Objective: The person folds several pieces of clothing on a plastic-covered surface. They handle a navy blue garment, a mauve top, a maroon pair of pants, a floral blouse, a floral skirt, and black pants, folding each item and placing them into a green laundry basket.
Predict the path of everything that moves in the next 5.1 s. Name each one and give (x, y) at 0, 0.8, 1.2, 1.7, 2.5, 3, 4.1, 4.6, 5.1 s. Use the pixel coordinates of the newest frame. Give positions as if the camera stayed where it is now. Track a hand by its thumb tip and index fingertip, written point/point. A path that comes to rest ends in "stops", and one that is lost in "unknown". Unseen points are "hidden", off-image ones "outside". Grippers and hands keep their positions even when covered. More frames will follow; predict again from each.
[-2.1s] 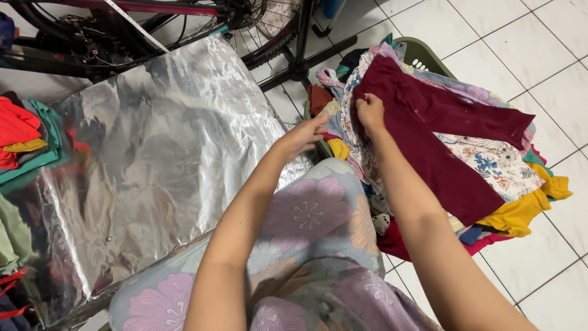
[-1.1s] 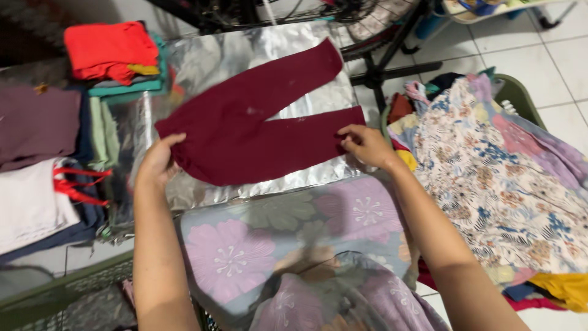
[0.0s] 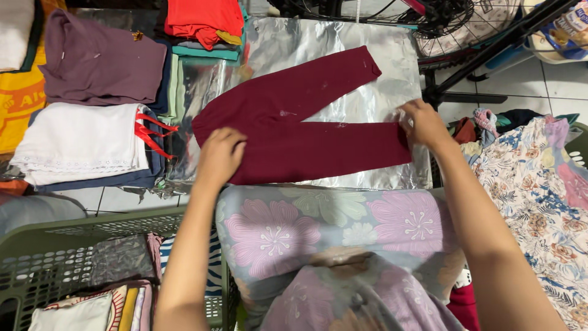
maroon pants: (287, 131) (302, 113) (307, 111) (362, 76) (336, 123) (318, 125) (320, 122) (270, 102) (116, 118)
left hand: (243, 144)/(243, 139) (281, 130)/(292, 126) (275, 126)/(276, 112) (254, 95)/(254, 75) (250, 120)/(228, 134) (253, 130)/(238, 127) (292, 127)/(278, 123) (220, 94)/(214, 89) (28, 112)/(24, 113)
right hand: (402, 123)/(399, 108) (383, 86)/(377, 82) (421, 46)/(418, 41) (470, 12)/(473, 11) (430, 112)/(428, 115) (375, 109)/(374, 91) (342, 126)/(366, 113) (288, 95)/(285, 81) (130, 107)/(139, 101)

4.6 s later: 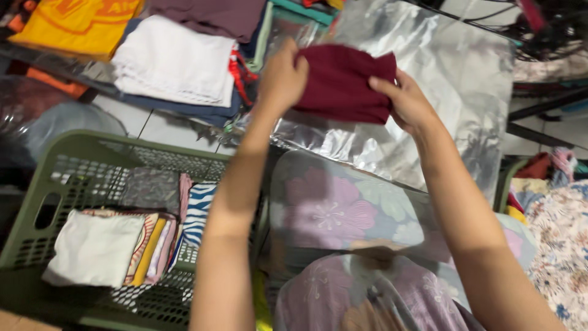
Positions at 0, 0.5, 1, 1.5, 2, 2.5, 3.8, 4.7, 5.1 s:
maroon pants: (342, 84) (182, 57) (194, 68) (168, 69) stops
white floral garment: (560, 248) (560, 248) (560, 248) (560, 248) (560, 248) outside (510, 83) (424, 108) (420, 100)
left hand: (299, 61)/(294, 54) (116, 26)/(110, 27) (212, 42)/(178, 21) (359, 84)/(340, 38) (489, 172)/(496, 136) (507, 215)/(508, 190) (391, 89)/(385, 74) (335, 169)/(338, 152) (335, 109)/(325, 111)
right hand: (372, 80)/(370, 66) (212, 48)/(219, 45) (264, 94)/(265, 82) (386, 118)/(385, 110) (526, 197)/(535, 194) (528, 223)/(522, 227) (507, 94)/(516, 76) (467, 195)/(472, 200) (452, 146)/(453, 143)

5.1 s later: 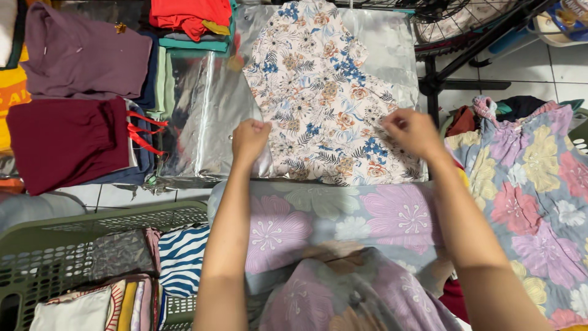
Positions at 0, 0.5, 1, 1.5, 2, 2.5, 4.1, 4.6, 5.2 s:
white floral garment: (322, 101) (321, 101) (327, 85) (331, 76) (340, 81) (347, 84) (372, 27) (324, 75) (340, 79)
left hand: (269, 125)/(262, 129) (271, 122)/(259, 112) (282, 97)/(271, 99) (278, 104)/(259, 93) (283, 105)/(265, 97) (297, 114)/(295, 104) (253, 10)/outside (302, 112)/(290, 83) (335, 164)/(324, 103)
right hand: (386, 126)/(386, 124) (399, 104)/(400, 102) (369, 48)/(372, 36) (392, 31)/(393, 32) (407, 38)/(411, 44) (414, 48)/(413, 52) (399, 123)/(399, 122) (379, 94)/(377, 94) (407, 45)/(407, 51)

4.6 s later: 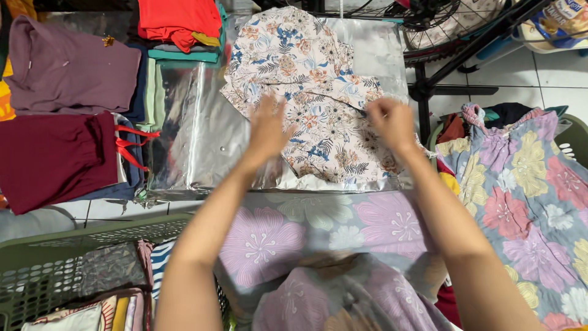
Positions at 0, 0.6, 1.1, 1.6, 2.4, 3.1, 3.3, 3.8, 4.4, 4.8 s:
white floral garment: (311, 101) (328, 105) (325, 100) (325, 106) (317, 105) (325, 103) (326, 103) (333, 100) (332, 105) (337, 109)
left hand: (293, 127)/(280, 97) (327, 180)/(315, 118) (327, 190)/(321, 128) (344, 129)/(336, 113) (369, 67)/(367, 65) (373, 57)/(374, 54) (380, 63)/(374, 65) (392, 125)/(381, 88) (307, 183)/(315, 175) (316, 185)/(318, 179)
right hand: (369, 109)/(368, 108) (397, 55)/(398, 61) (383, 60)/(392, 60) (427, 149)/(436, 156) (423, 156)/(419, 161) (432, 162)/(439, 163) (432, 161)/(439, 154) (446, 156)/(444, 140) (457, 152)/(451, 142) (473, 153)/(466, 147)

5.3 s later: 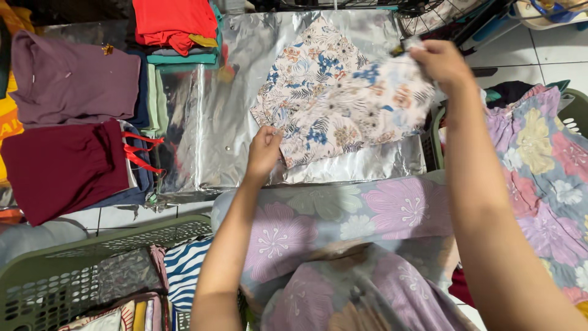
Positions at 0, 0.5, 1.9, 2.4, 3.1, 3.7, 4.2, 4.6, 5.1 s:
white floral garment: (335, 101) (333, 97) (332, 100) (322, 105) (340, 116) (331, 122) (321, 123) (323, 125) (330, 117)
left hand: (280, 134)/(279, 135) (292, 141)/(293, 130) (286, 113)/(257, 93) (269, 117)/(266, 120) (279, 128)/(280, 118) (251, 117)/(259, 120) (256, 132)/(243, 117) (274, 138)/(250, 137) (314, 116)/(286, 78)
right hand: (413, 53)/(411, 59) (397, 72)/(395, 82) (327, 119)/(329, 94) (334, 50)/(337, 35) (394, 58)/(391, 53) (418, 109)/(393, 103) (326, 123)/(318, 98) (319, 148)/(311, 106) (315, 128)/(313, 124)

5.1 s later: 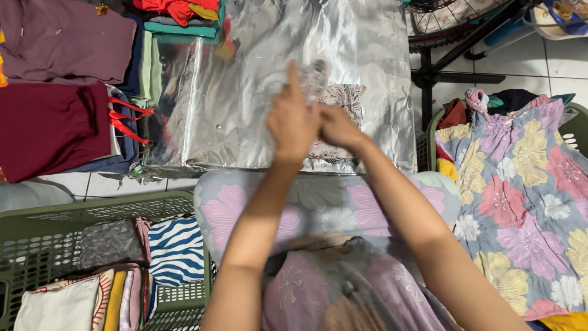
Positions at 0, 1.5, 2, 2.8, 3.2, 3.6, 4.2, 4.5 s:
white floral garment: (331, 109) (193, 153) (77, 290) (56, 261) (100, 250) (104, 249) (75, 273) (75, 273)
left hand: (314, 105)/(288, 62) (232, 169)/(213, 155) (104, 283)/(98, 273) (96, 240)/(72, 249) (109, 241)/(109, 228) (132, 229)/(143, 216) (173, 213)/(180, 215) (220, 181)/(222, 197)
right hand: (314, 118)/(312, 114) (239, 134)/(240, 127) (198, 164)/(192, 149) (145, 247)/(125, 236) (149, 246)/(128, 234) (157, 241)/(141, 228) (161, 217)/(154, 214) (238, 183)/(228, 165)

